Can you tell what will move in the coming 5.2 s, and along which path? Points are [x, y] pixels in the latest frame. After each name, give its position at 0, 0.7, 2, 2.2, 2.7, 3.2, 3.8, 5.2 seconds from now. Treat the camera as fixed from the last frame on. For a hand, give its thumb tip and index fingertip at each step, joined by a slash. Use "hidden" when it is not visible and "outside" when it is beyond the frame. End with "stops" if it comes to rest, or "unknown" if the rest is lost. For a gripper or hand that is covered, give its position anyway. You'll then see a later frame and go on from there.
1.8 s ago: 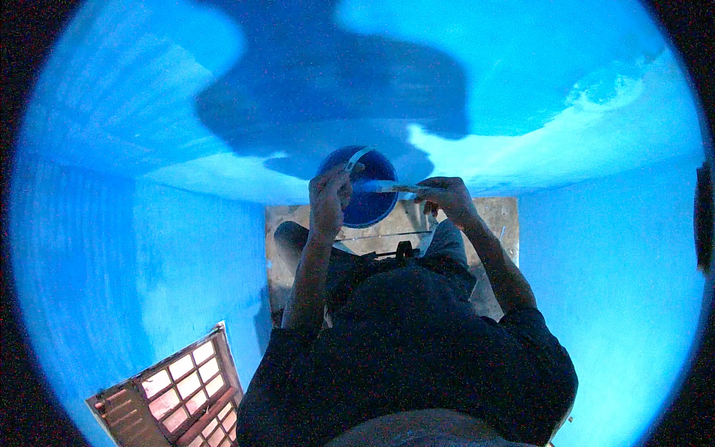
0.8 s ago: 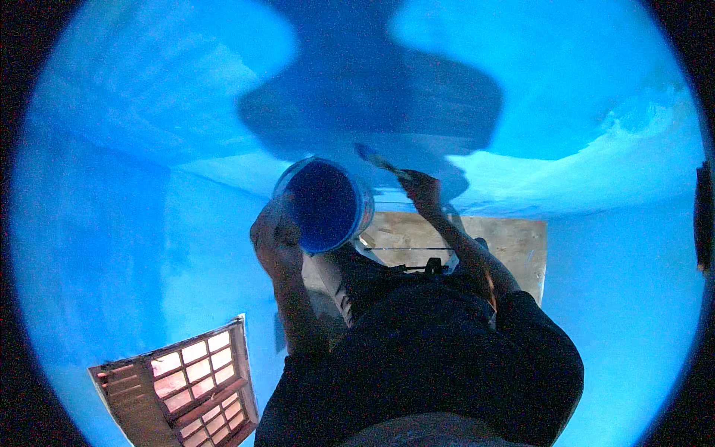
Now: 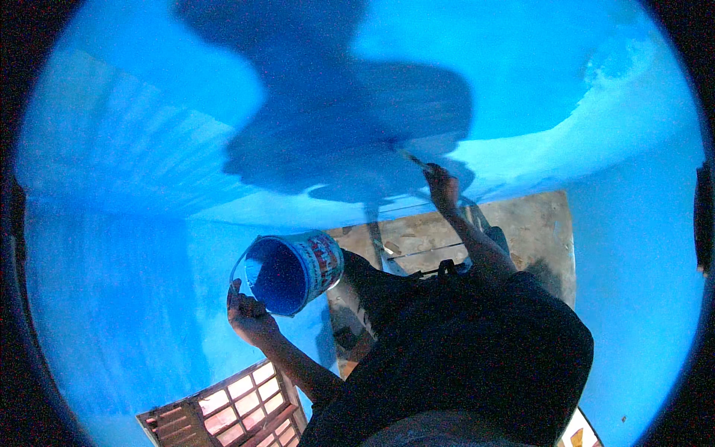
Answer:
bucket of blue paint: [292, 272] [271, 327] outside outside outside outside outside outside
wide paintbrush: [410, 158] [369, 223] [535, 370] [503, 377] [594, 340] [509, 356] [619, 346] hidden
left hand: [232, 297]/[235, 281] [217, 352]/[217, 338] outside outside outside outside outside outside
right hand: [424, 172]/[427, 167] [369, 237]/[371, 219] [534, 394]/[540, 378] [516, 387]/[521, 376] [583, 362]/[583, 361] [490, 386]/[503, 371] [615, 367]/[615, 358] [541, 434]/[539, 430]

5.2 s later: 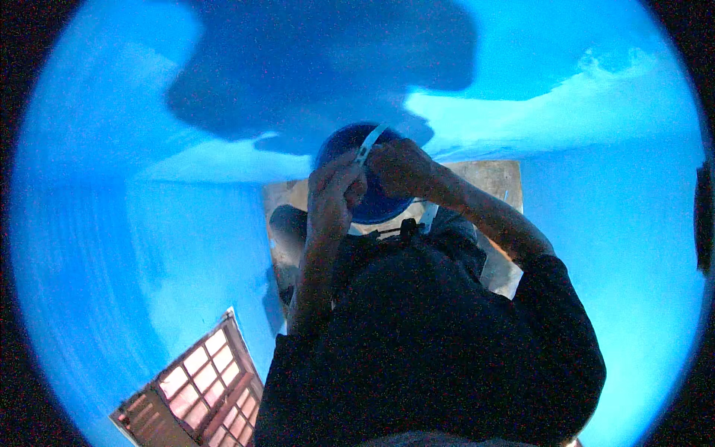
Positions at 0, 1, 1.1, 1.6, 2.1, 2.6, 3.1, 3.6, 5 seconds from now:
bucket of blue paint: [363, 173] [358, 176] [359, 177] [370, 166] [357, 156] [319, 151] [322, 148] [316, 151] [322, 144]
wide paintbrush: hidden [376, 152] [392, 161] [401, 145] [372, 133] [342, 140] [342, 163] [331, 120] [378, 119]
left hand: [353, 164]/[366, 161] [347, 168]/[354, 166] [363, 157]/[374, 151] [385, 145]/[393, 147] [353, 154]/[363, 162] [307, 146]/[316, 153] [312, 138]/[324, 138] [303, 148]/[316, 149] [294, 141]/[305, 141]
right hand: [383, 170]/[380, 165] [388, 161]/[389, 153] [401, 165]/[406, 159] [412, 149]/[405, 141] [402, 145]/[396, 133] [360, 145]/[360, 139] [348, 162]/[355, 157] [363, 137]/[356, 126] [429, 117]/[422, 119]

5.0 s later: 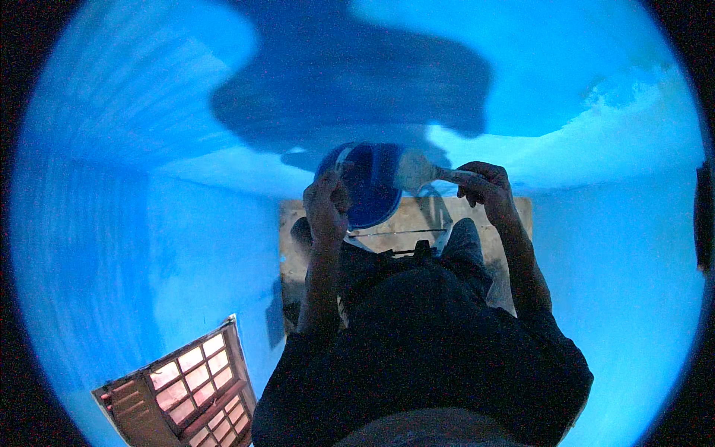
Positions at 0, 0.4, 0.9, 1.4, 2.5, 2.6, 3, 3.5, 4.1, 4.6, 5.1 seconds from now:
bucket of blue paint: [360, 186] [310, 200] [259, 257] [236, 256] [231, 258] [234, 254] [234, 253] [233, 258] [238, 252] [228, 250] [297, 236]
wide paintbrush: [416, 170] [399, 157] [319, 157] [383, 156] [335, 166] [359, 165] [443, 179] [346, 175] [467, 178] [375, 172] [380, 207]
left hand: [333, 178]/[344, 179] [272, 200]/[274, 191] [205, 276]/[203, 262] [175, 292]/[175, 272] [165, 286]/[162, 266] [165, 283]/[163, 262] [165, 279]/[165, 264] [172, 277]/[165, 258] [169, 274]/[167, 254] [201, 251]/[209, 239] [295, 211]/[309, 209]
right hand: [464, 176]/[456, 176] [429, 180]/[425, 169] [334, 174]/[330, 162] [395, 178]/[396, 168] [339, 183]/[341, 173] [365, 181]/[368, 173] [434, 196]/[441, 190] [350, 204]/[356, 194] [451, 198]/[454, 197] [402, 204]/[406, 196] [423, 212]/[429, 208]

